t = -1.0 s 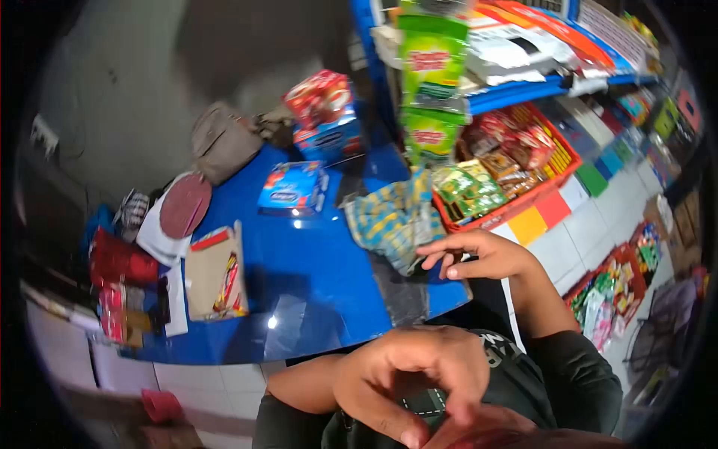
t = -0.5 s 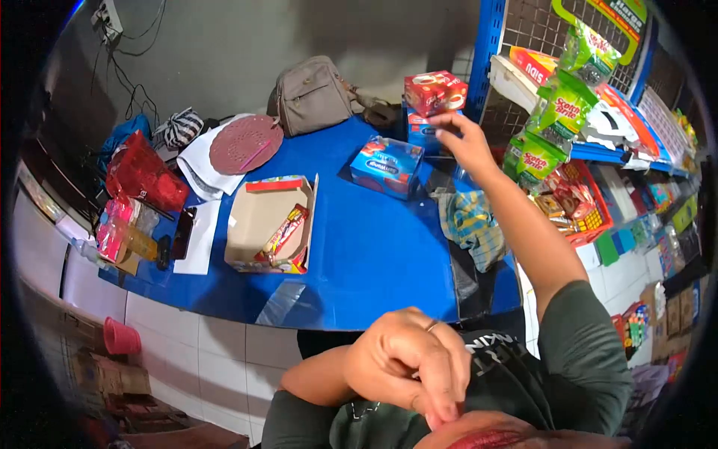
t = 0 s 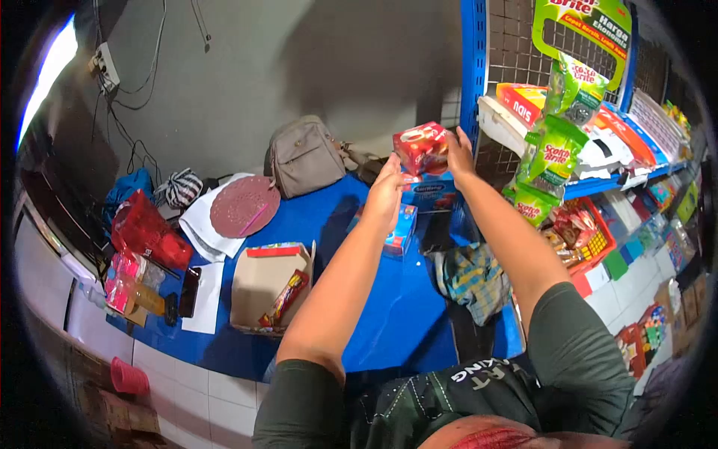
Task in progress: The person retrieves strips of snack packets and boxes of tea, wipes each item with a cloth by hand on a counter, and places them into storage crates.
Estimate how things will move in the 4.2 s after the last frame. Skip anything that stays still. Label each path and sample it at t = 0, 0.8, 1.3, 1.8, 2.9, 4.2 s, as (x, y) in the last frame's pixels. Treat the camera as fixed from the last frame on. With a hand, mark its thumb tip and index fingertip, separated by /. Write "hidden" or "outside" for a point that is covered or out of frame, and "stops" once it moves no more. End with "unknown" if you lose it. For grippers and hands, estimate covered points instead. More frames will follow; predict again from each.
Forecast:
red tea box: (423, 148) (407, 335) (422, 349) (427, 347) hidden hidden
blue and yellow checkered cloth: (471, 281) (471, 281) (471, 281) (470, 303) (439, 342) (432, 345)
left hand: (398, 180)/(391, 153) (394, 358)/(370, 341) (415, 373)/(391, 340) (424, 380)/(385, 328) (275, 423)/(226, 398) outside
right hand: (446, 133)/(454, 128) (451, 365)/(445, 353) (498, 318)/(491, 298) (457, 292)/(443, 276) (411, 379)/(399, 365) (433, 388)/(405, 366)

